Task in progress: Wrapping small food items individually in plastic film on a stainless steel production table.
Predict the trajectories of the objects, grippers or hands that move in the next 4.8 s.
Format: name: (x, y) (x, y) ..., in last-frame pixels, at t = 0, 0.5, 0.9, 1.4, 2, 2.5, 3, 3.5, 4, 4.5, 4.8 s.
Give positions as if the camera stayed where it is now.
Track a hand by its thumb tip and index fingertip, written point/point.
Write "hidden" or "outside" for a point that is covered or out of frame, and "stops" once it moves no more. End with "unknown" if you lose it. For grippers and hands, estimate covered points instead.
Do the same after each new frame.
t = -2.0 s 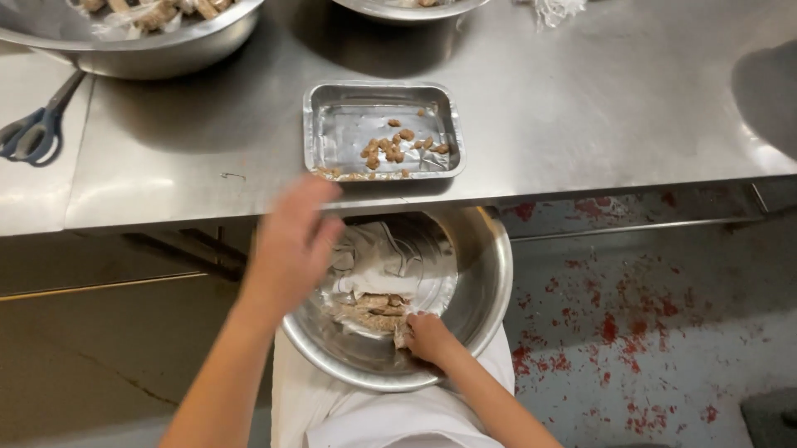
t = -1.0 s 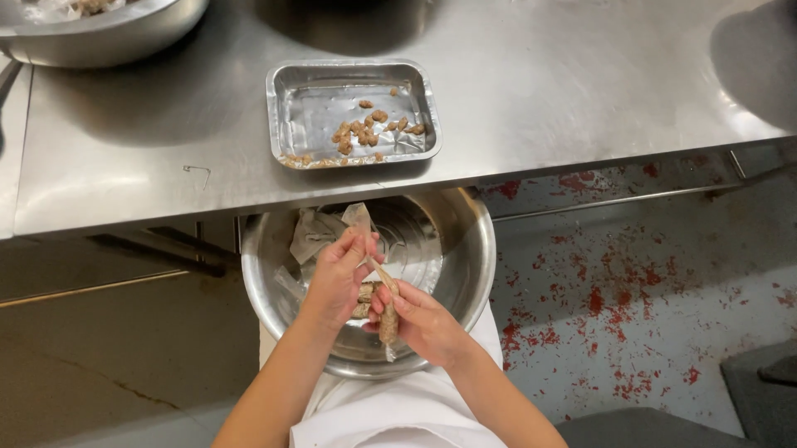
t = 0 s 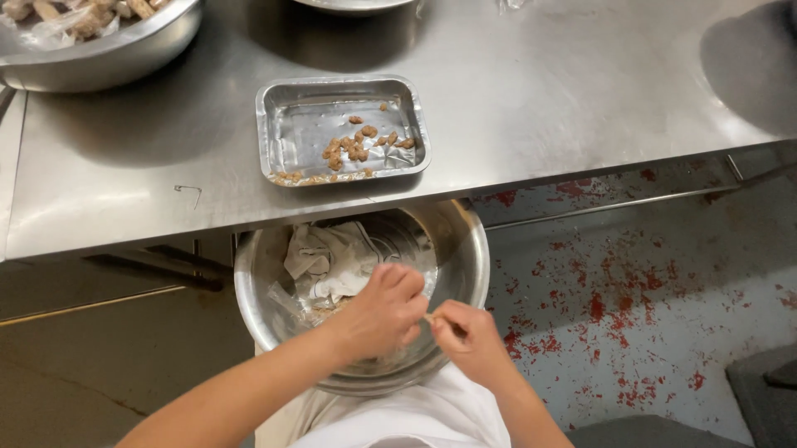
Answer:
brown food roll in plastic film: (453, 329) (448, 308) (399, 298) (396, 312) (356, 289) (368, 276) (422, 197) (415, 196) (398, 314) (392, 329) (381, 327)
small metal safety pin: (188, 190) (188, 190) (188, 190) (188, 190) (194, 193) (332, 255) (218, 177) (226, 176) stops
left hand: (409, 322)/(406, 312) (389, 262)/(380, 217) (370, 260)/(380, 288) (364, 285)/(376, 298) (227, 206)/(219, 210) (342, 257)/(340, 250) (215, 178)/(213, 167) (374, 179)/(392, 146) (393, 315)/(398, 298) (388, 319)/(382, 323) (384, 321)/(391, 315)
right hand: (437, 323)/(443, 340) (442, 291)/(432, 300) (399, 291)/(391, 304) (400, 278)/(390, 289) (376, 274)/(371, 276) (390, 257)/(385, 260) (435, 179)/(430, 179) (431, 177)/(432, 175) (401, 298)/(396, 306) (399, 315)/(401, 310) (389, 318)/(392, 321)

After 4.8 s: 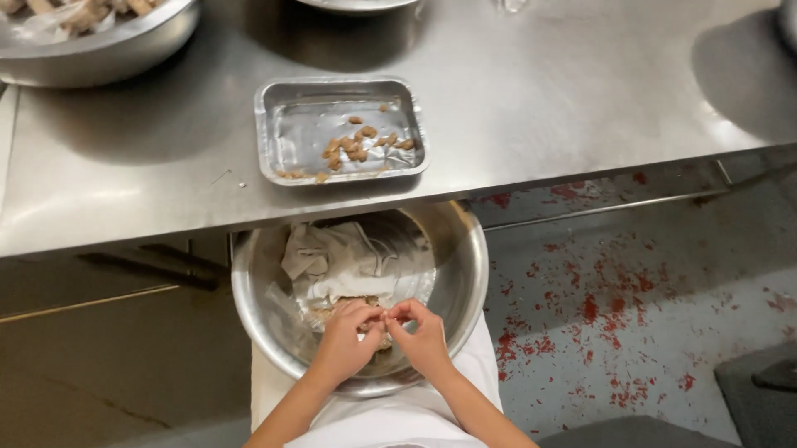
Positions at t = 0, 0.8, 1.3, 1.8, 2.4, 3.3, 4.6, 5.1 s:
white cloth with dark stripes: (336, 261) (336, 261) (355, 273) (322, 256) stops
brown food roll in plastic film: (380, 329) (404, 305) (367, 294) hidden hidden hidden hidden hidden
brown food roll in plastic film: hidden hidden hidden (378, 337) (347, 265) (387, 318) (390, 276) (369, 337)
left hand: (383, 322)/(390, 316) (346, 287)/(345, 283) (340, 252)/(342, 258) (318, 296)/(326, 278) (350, 260)/(362, 250) (371, 302)/(380, 275) (411, 315)/(416, 335) (375, 293)/(378, 299)
right hand: (388, 319)/(391, 322) (404, 288)/(392, 291) (369, 289)/(362, 293) (359, 306)/(356, 300) (352, 262)/(345, 267) (379, 288)/(368, 302) (409, 274)/(405, 277) (387, 317)/(390, 331)

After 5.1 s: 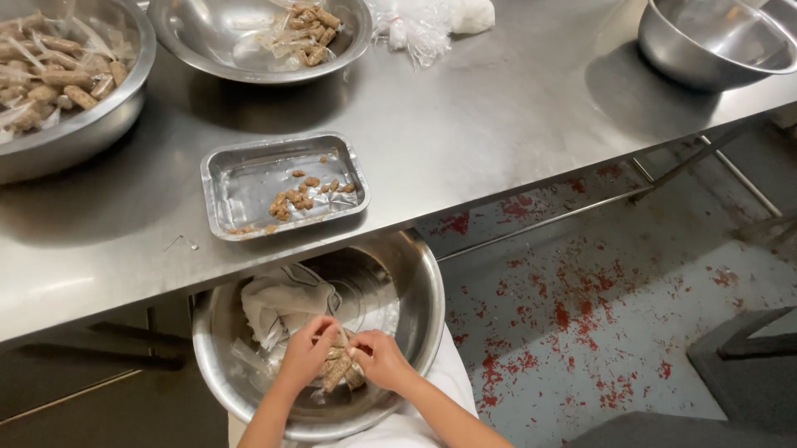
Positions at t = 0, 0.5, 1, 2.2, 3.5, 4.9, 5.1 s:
white cloth with dark stripes: (286, 304) (286, 304) (286, 304) (286, 304) (288, 304) (324, 309) (324, 309)
brown food roll in plastic film: (336, 371) (355, 389) (351, 377) (359, 371) (382, 356) (365, 349) hidden
left hand: (335, 326)/(340, 332) (340, 394)/(329, 385) (337, 385)/(325, 388) (354, 363)/(353, 368) (310, 339)/(309, 347) (368, 357)/(356, 328) (305, 308)/(320, 288)
right hand: (350, 347)/(355, 360) (369, 370)/(374, 379) (360, 360)/(363, 368) (361, 357)/(365, 352) (381, 330)/(372, 339) (375, 338)/(360, 335) (378, 352)/(363, 348)

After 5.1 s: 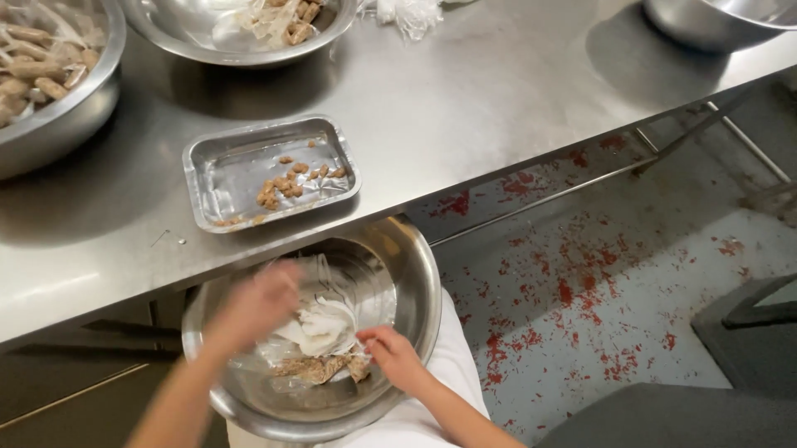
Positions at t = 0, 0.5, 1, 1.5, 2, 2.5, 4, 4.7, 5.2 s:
white cloth with dark stripes: (318, 311) (318, 311) (296, 299) (299, 297) (291, 294) stops
brown food roll in plastic film: hidden (362, 366) (358, 368) (360, 369) (361, 319) (332, 359) (381, 314) (342, 325) (347, 307)
left hand: (294, 300)/(311, 279) (365, 334)/(357, 340) (325, 340)/(327, 326) (336, 338)/(345, 329) (342, 291)/(350, 284) (293, 282)/(301, 301) (350, 293)/(348, 252) (314, 301)/(320, 323) (365, 347)/(370, 370)
right hand: (373, 342)/(357, 338) (366, 356)/(363, 363) (357, 361)/(351, 368) (367, 347)/(359, 369) (353, 290)/(343, 288) (323, 338)/(323, 343) (378, 295)/(368, 309) (348, 327)/(343, 343) (354, 301)/(346, 310)

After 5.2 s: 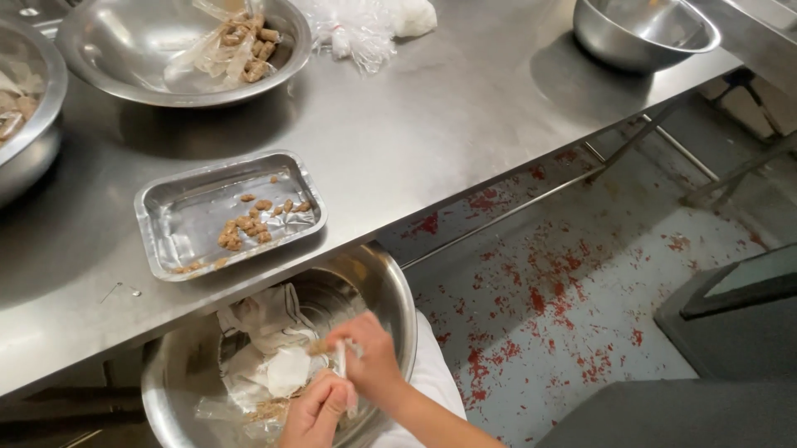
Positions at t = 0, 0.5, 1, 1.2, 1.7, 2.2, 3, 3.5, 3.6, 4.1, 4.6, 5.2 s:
white cloth with dark stripes: (271, 345) (271, 345) (271, 345) (271, 345) (271, 345) (271, 345) (325, 381) (284, 390) (284, 390) (284, 390) (284, 390) (304, 381)
brown food roll in plastic film: (323, 346) (338, 399) (330, 401) (317, 397) (321, 404) (333, 397) (344, 379) (338, 390) (324, 378) hidden hidden hidden
left hand: (343, 386)/(351, 409) (311, 371)/(309, 341) (319, 392)/(324, 390) (313, 393)/(313, 397) (317, 394)/(322, 391) (319, 387)/(326, 389) (339, 371)/(315, 372) (307, 356)/(278, 326) (344, 372)/(318, 338) (318, 369)/(300, 329) (327, 367)/(333, 346) (295, 356)/(292, 358)
right hand: (329, 338)/(322, 349) (326, 379)/(322, 379) (329, 383)/(317, 380) (324, 388)/(335, 388) (326, 391)/(327, 397) (340, 379)/(320, 370) (343, 360)/(338, 372) (344, 358)/(331, 367) (337, 358)/(320, 354) (345, 391)/(344, 386) (354, 393)/(356, 387) (351, 395)/(358, 400)

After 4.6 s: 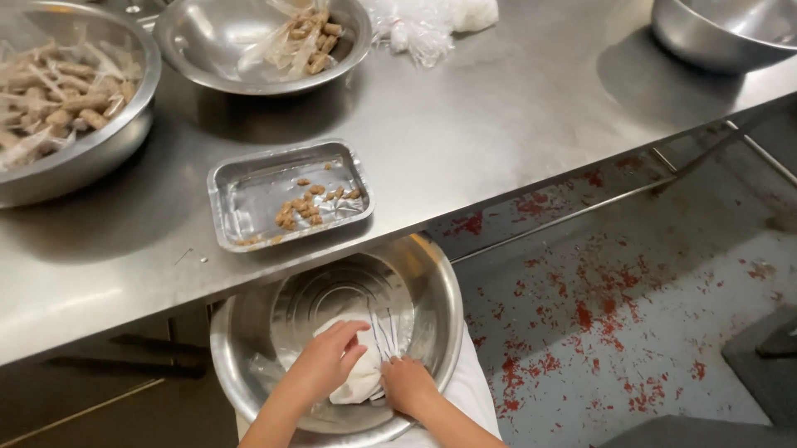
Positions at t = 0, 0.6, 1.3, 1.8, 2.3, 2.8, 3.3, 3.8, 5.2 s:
white cloth with dark stripes: (361, 363) (347, 356) (323, 340) stops
brown food roll in plastic film: hidden hidden (399, 389) (338, 370) (345, 383) (385, 378) (421, 359) (470, 329) (351, 332)
left hand: (361, 349)/(369, 331) (332, 336)/(329, 337) (280, 372)/(303, 362) (290, 315)/(306, 308) (282, 307)/(294, 298) (370, 366)/(373, 334) (385, 351)/(380, 348) (303, 217)/(300, 224) (321, 322)/(327, 313)
right hand: (384, 379)/(387, 374) (381, 381)/(387, 387) (389, 394)/(409, 394) (342, 333)/(338, 351) (342, 362)/(337, 371) (372, 352)/(374, 367) (407, 351)/(412, 367) (459, 322)/(451, 344) (376, 319)/(371, 317)

